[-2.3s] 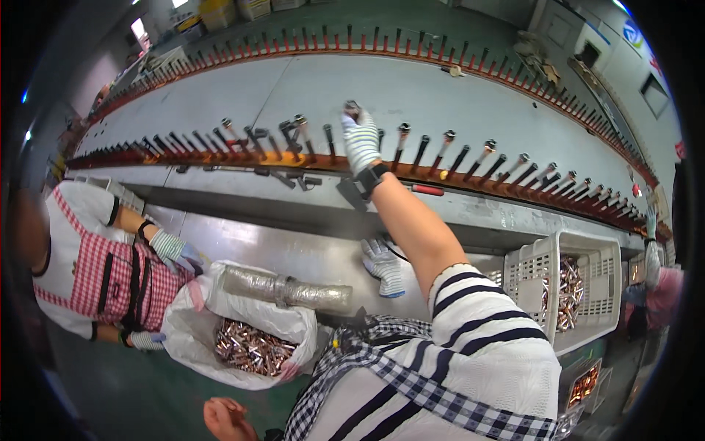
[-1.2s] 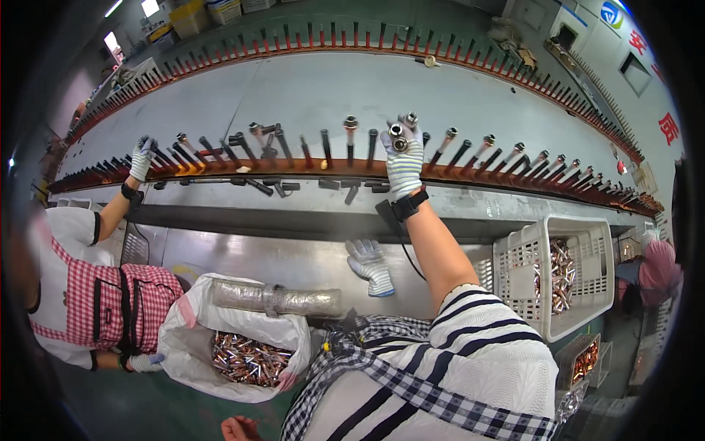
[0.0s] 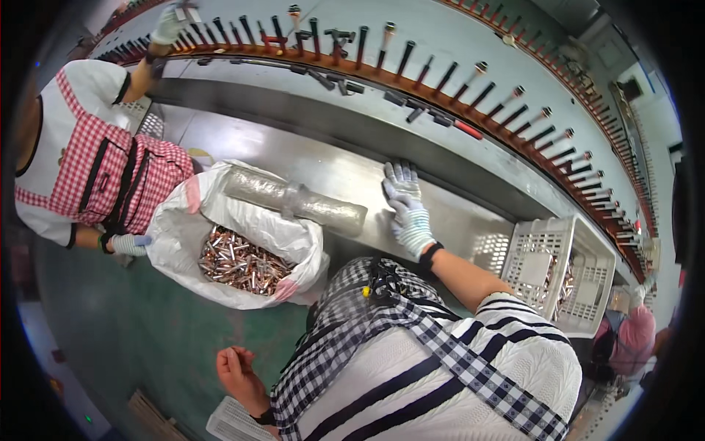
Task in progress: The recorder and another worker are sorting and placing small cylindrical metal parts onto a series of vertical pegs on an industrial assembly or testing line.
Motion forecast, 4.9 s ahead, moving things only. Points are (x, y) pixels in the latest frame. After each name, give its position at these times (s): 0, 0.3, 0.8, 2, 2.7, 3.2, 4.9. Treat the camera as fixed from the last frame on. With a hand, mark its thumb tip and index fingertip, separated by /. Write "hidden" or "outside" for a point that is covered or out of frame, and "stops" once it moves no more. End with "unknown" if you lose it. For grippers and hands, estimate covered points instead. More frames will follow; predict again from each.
striped work glove: (402, 187) (405, 189) (368, 188) (311, 143) (314, 183) hidden hidden
white woven sack of metal parts: (239, 243) (239, 243) (239, 243) (239, 243) (239, 243) (239, 243) (249, 231)
left hand: (227, 348)/(234, 352) (242, 296)/(248, 299) (372, 189)/(365, 188) (295, 112)/(307, 100) (346, 199)/(339, 179) (292, 227)/(272, 211) (307, 294)/(297, 286)
right hand: (393, 216)/(392, 204) (417, 220)/(415, 213) (380, 195)/(381, 191) (328, 198)/(323, 193) (331, 198)/(327, 187) (378, 57)/(397, 40) (449, 87)/(462, 80)

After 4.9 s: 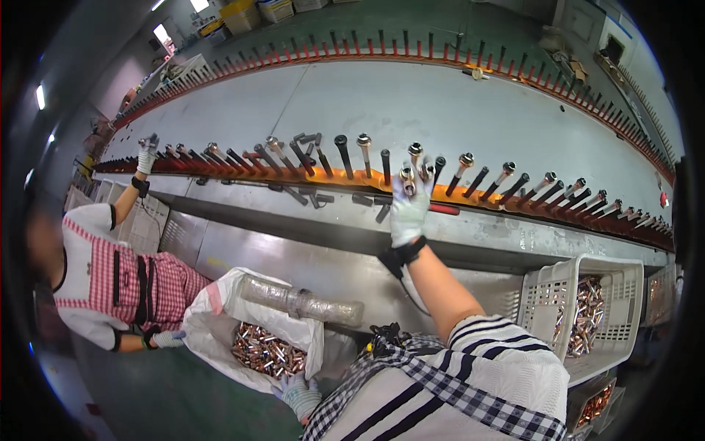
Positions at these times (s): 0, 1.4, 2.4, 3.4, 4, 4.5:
white woven sack of metal parts: (256, 333) (271, 338) (274, 324) (259, 330) (251, 334) (252, 338)
bunch of copper-colored metal tubes: hidden (367, 109) (429, 152) hidden hidden hidden
bunch of copper-colored metal tubes: hidden hidden hidden hidden (415, 159) (428, 144)
right hand: (396, 177)/(407, 164) (362, 121)/(366, 109) (439, 141)/(444, 135) (314, 246)/(320, 212) (398, 155)/(412, 139) (411, 137)/(424, 121)

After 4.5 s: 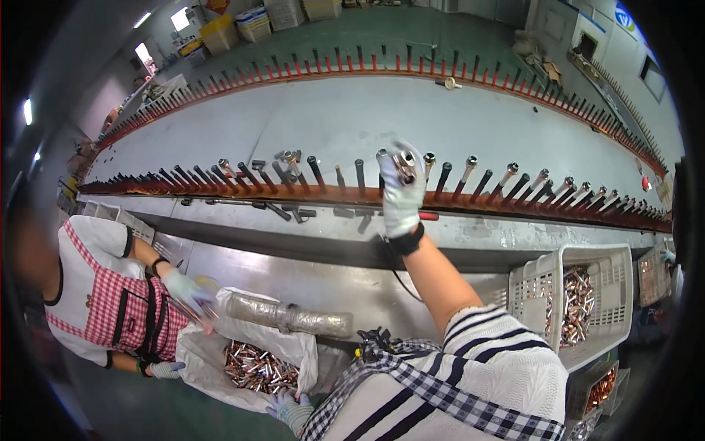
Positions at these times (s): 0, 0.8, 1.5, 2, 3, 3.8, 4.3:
bunch of copper-colored metal tubes: (403, 164) (426, 170) hidden hidden hidden hidden hidden
bunch of copper-colored metal tubes: hidden hidden hidden hidden (370, 157) (323, 159) hidden
right hand: (386, 158)/(398, 142) (414, 172)/(422, 160) (302, 316)/(290, 300) (360, 177)/(365, 158) (358, 161)/(365, 149) (307, 171)/(318, 141) (318, 234)/(336, 205)

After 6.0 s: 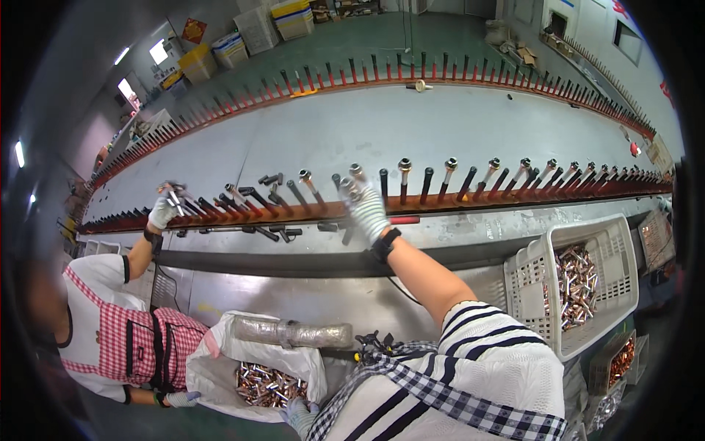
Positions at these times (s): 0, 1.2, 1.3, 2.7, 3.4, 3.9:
bunch of copper-colored metal tubes: hidden hidden hidden (336, 162) (406, 188) (330, 195)
right hand: (357, 172)/(355, 163) (288, 352)/(271, 340) (290, 349)/(274, 337) (325, 165)/(329, 146) (389, 182)/(397, 169) (316, 214)/(314, 200)

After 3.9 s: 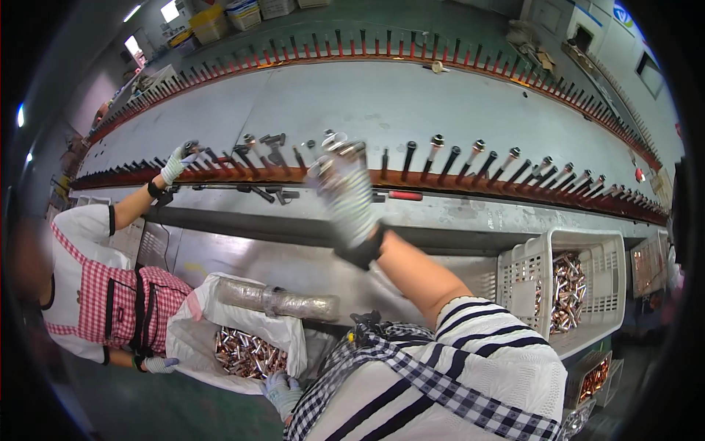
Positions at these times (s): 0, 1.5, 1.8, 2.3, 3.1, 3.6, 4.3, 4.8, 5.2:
bunch of copper-colored metal tubes: hidden (412, 125) (449, 158) (391, 147) (404, 142) hidden hidden hidden hidden
bunch of copper-colored metal tubes: hidden hidden hidden hidden hidden hidden hidden (398, 156) (401, 140)
right hand: (324, 173)/(323, 158) (397, 128)/(407, 117) (432, 145)/(454, 139) (382, 147)/(391, 127) (383, 149)/(390, 136) (285, 324)/(259, 311) (352, 155)/(358, 140) (385, 144)/(395, 136) (391, 135)/(407, 120)

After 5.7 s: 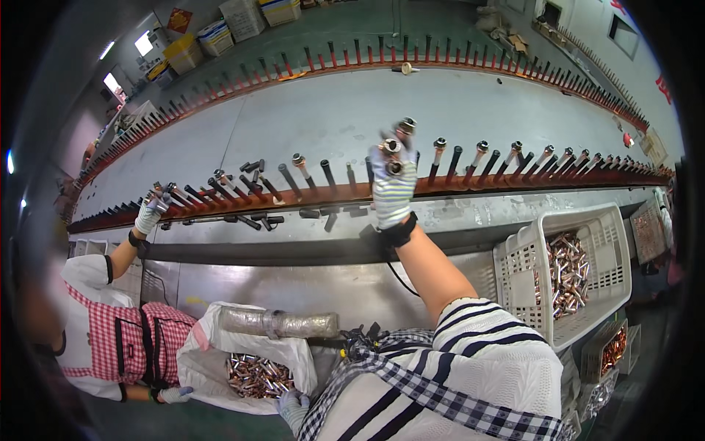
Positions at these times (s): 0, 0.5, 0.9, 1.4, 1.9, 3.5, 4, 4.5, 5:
white woven sack of metal parts: (247, 361) (248, 359) (243, 361) (241, 370) (246, 365) (243, 369) (241, 381) (245, 379) (245, 360)
bunch of copper-colored metal tubes: (394, 151) (415, 133) (424, 152) (254, 293) hidden hidden hidden hidden hidden
bunch of copper-colored metal tubes: hidden hidden hidden hidden hidden (431, 157) (330, 154) hidden hidden
left hand: (304, 397)/(299, 394) (302, 396)/(297, 393) (303, 397)/(297, 394) (311, 395)/(305, 392) (310, 396)/(303, 393) (311, 390)/(306, 388) (308, 385)/(302, 383) (313, 363)/(308, 355) (324, 361)/(318, 353)
right hand: (379, 152)/(387, 135) (392, 142)/(401, 129) (412, 160)/(420, 147) (272, 320)/(253, 308) (317, 291)/(307, 274) (419, 158)/(432, 142) (325, 160)/(319, 143) (277, 407)/(263, 399) (289, 384)/(283, 381)

